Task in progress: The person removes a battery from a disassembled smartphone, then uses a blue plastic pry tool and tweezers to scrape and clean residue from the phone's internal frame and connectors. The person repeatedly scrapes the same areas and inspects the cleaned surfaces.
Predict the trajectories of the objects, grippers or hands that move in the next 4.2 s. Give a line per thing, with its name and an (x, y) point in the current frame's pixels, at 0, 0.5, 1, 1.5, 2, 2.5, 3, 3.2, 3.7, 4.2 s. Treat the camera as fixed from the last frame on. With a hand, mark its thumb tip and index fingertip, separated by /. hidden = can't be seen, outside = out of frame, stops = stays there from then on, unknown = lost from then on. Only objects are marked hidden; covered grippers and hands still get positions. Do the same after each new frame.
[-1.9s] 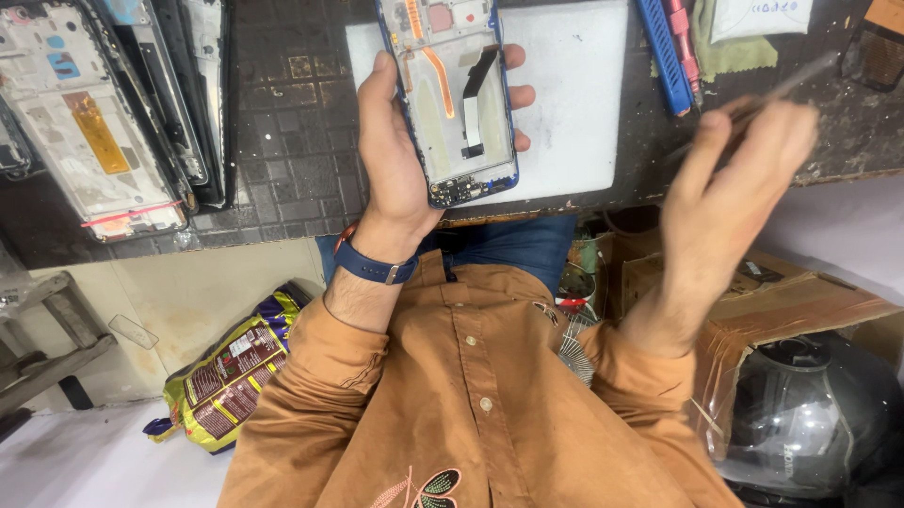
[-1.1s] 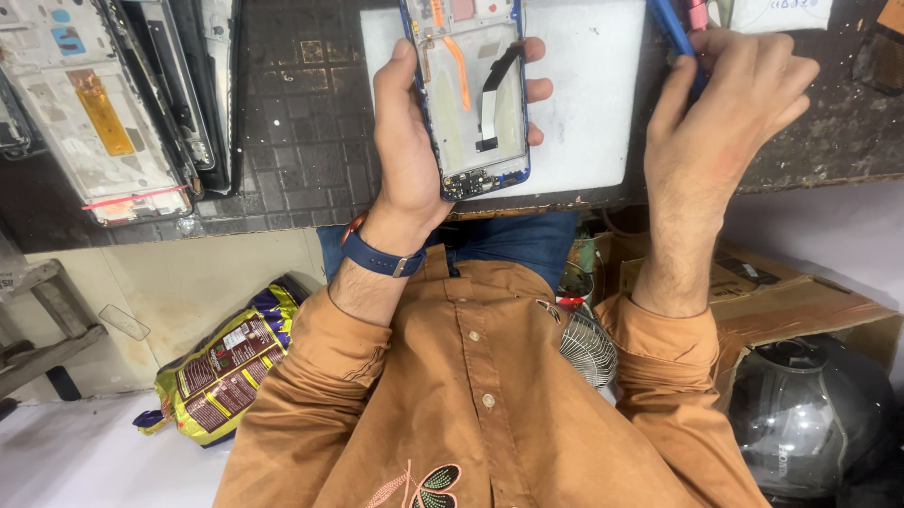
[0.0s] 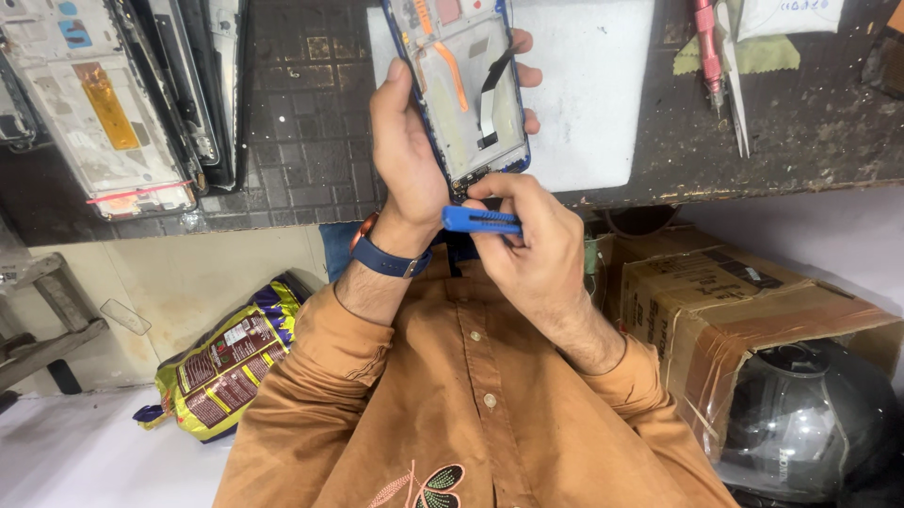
blue smartphone frame: (456, 78) (430, 77) (431, 82) (424, 88) (424, 90) (425, 94) stops
blue plastic utility knife: (487, 222) (482, 223) (492, 195) (504, 175) (501, 208) (502, 189) (490, 220) (480, 215) (511, 191) (506, 207)
left hand: (392, 59)/(491, 26) (381, 112)/(436, 25) (396, 138)/(449, 42) (391, 148)/(436, 41) (392, 159)/(446, 51) (394, 166)/(444, 57) (397, 161)/(444, 54) (400, 160)/(447, 55) (394, 161)/(452, 61) (411, 173)/(454, 65)
right hand: (471, 208)/(485, 186) (474, 224)/(480, 195) (478, 211)/(493, 198) (480, 201)/(485, 197) (487, 211)/(495, 198) (475, 210)/(482, 206) (482, 216)/(490, 200) stops

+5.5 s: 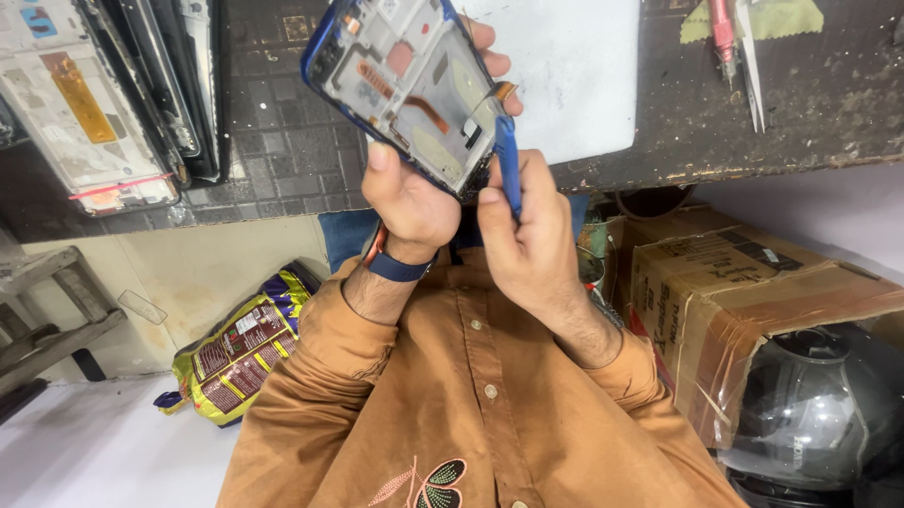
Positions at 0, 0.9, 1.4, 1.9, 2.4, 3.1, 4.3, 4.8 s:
blue smartphone frame: (407, 79) (418, 73) (442, 71) (443, 75) (443, 74) (455, 77) (477, 78) (480, 78)
blue plastic utility knife: (508, 167) (631, 137) (659, 177) (636, 157) (600, 138) (563, 170) (557, 163) (549, 159)
left hand: (372, 150)/(430, 32) (333, 54)/(447, 10) (358, 39)/(474, 11) (364, 43)/(480, 19) (365, 45)/(476, 17) (377, 43)/(491, 25) (404, 37)/(499, 11) (410, 38)/(499, 11)
right hand: (490, 188)/(497, 184) (623, 179)/(614, 131) (631, 181)/(663, 198) (622, 164)/(630, 135) (624, 156)/(620, 130) (571, 171)/(575, 160) (550, 176)/(486, 160) (515, 169)/(473, 155)

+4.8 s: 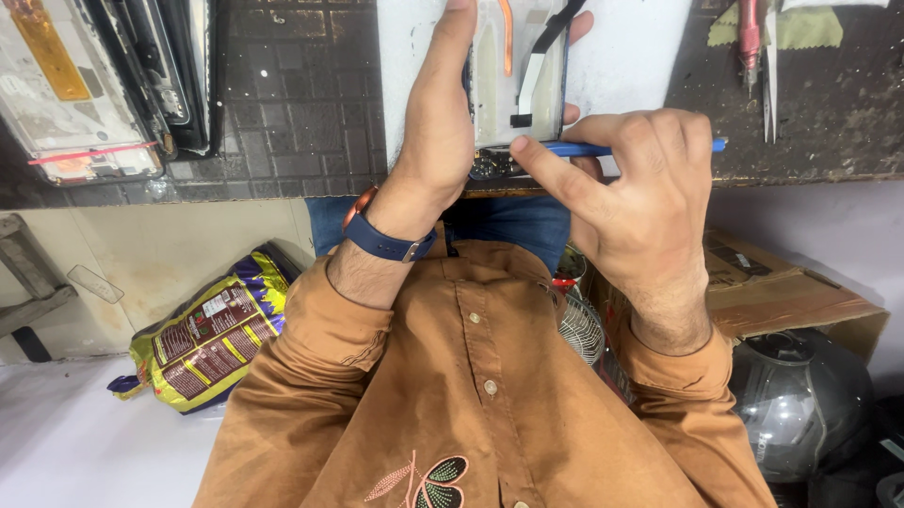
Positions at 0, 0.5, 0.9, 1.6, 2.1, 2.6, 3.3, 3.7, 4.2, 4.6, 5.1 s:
blue plastic utility knife: (593, 150) (588, 147) (572, 123) (570, 134) (571, 136) (568, 140) (539, 150) (674, 78) (662, 39) (662, 45) (599, 148)
left hand: (451, 8)/outside (449, 6)/outside (456, 13)/(549, 9) (471, 17)/(550, 14) (473, 23)/(546, 15) (475, 22)/(542, 17) (455, 14)/(546, 2) (456, 11)/(555, 10) (460, 15)/(528, 18) (454, 16)/(527, 19) (450, 8)/(550, 10)
right hand: (553, 158)/(514, 139) (550, 152)/(500, 130) (560, 132)/(493, 136) (549, 143)/(487, 138) (550, 146)/(493, 138) (549, 152)/(491, 141) (525, 162)/(484, 146) (542, 145)/(495, 145) (562, 128)/(500, 139) (558, 138)/(501, 152) (580, 154)/(536, 141)

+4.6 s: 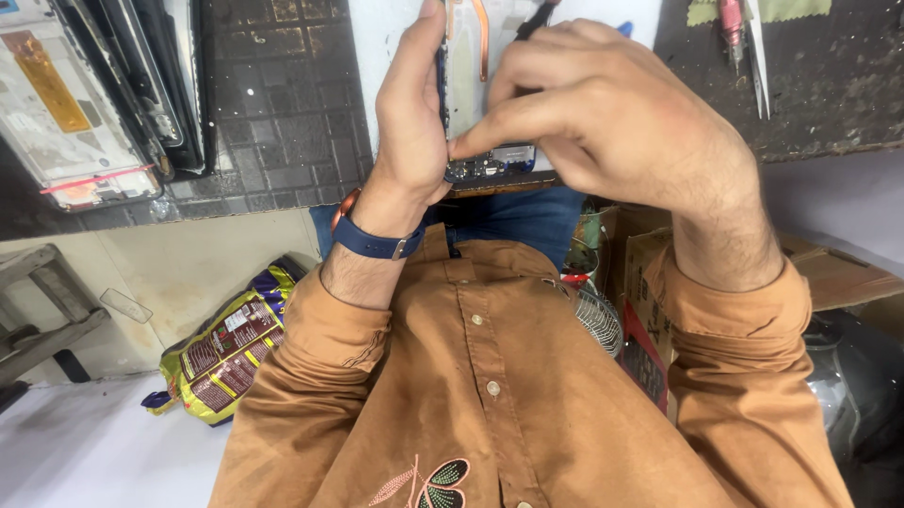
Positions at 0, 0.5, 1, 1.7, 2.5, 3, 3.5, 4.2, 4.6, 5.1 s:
blue smartphone frame: (477, 54) (487, 62) (487, 65) (489, 67) stops
blue plastic utility knife: (624, 30) (572, 139) (676, 139) (537, 146) (667, 55) (586, 126) (621, 174) (646, 231) (638, 221) (602, 201)
left hand: (420, 18)/(495, 15) (414, 10)/(514, 4) (417, 14)/(516, 12) (422, 17)/(515, 19) (434, 16)/(522, 23) (423, 20)/(522, 13) (420, 22)/(517, 7) (423, 24)/(519, 14) stops
right hand: (531, 131)/(472, 150) (555, 146)/(507, 137) (542, 143)/(518, 139) (525, 166)/(493, 145) (538, 127)/(499, 138) (611, 149)/(584, 90) (630, 202)/(617, 143) (684, 273)/(638, 191) (640, 237)/(628, 198) (568, 210)/(604, 183)

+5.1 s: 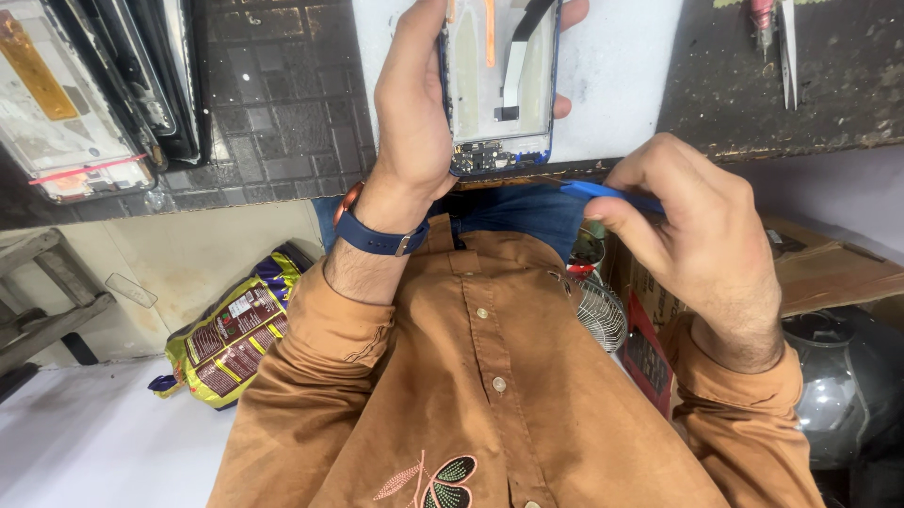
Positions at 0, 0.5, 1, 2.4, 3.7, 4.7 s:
blue plastic utility knife: (614, 196) (550, 161) hidden hidden (607, 134) (693, 155)
left hand: (427, 0)/outside outside (425, 1)/(527, 9) outside/(526, 5) outside/(520, 1) outside
right hand: (578, 206)/(617, 176) (585, 175)/(556, 154) (553, 150)/(532, 134) (559, 158)/(527, 134) (535, 163)/(514, 132) (523, 144)/(514, 123)

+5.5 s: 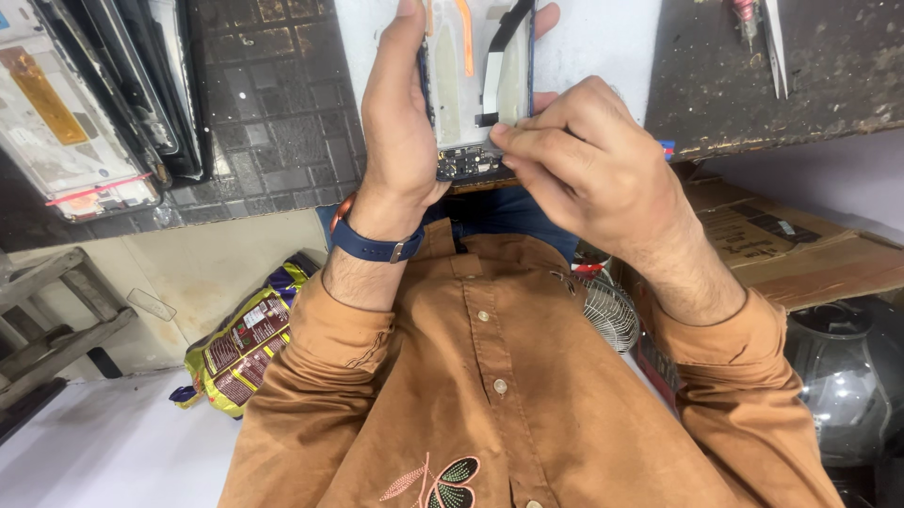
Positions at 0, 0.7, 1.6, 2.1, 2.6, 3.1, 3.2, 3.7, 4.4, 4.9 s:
blue plastic utility knife: (667, 148) (669, 150) (680, 176) hidden hidden hidden hidden hidden hidden hidden
silver metal tweezers: (775, 38) (775, 38) (775, 38) (775, 38) (775, 38) (775, 38) (775, 38) (836, 9) (727, 136) (618, 136)
left hand: (398, 8)/outside (399, 5)/outside (392, 12)/outside (388, 19)/outside (385, 17)/(495, 1) (393, 18)/outside (390, 12)/outside (385, 9)/outside (392, 5)/outside (397, 5)/outside
right hand: (507, 158)/(498, 133) (518, 160)/(502, 130) (520, 156)/(516, 136) (515, 160)/(515, 132) (502, 156)/(503, 129) outside (850, 10)/outside (846, 71)/(853, 31) (630, 140)/(676, 122) (551, 143)/(576, 133)

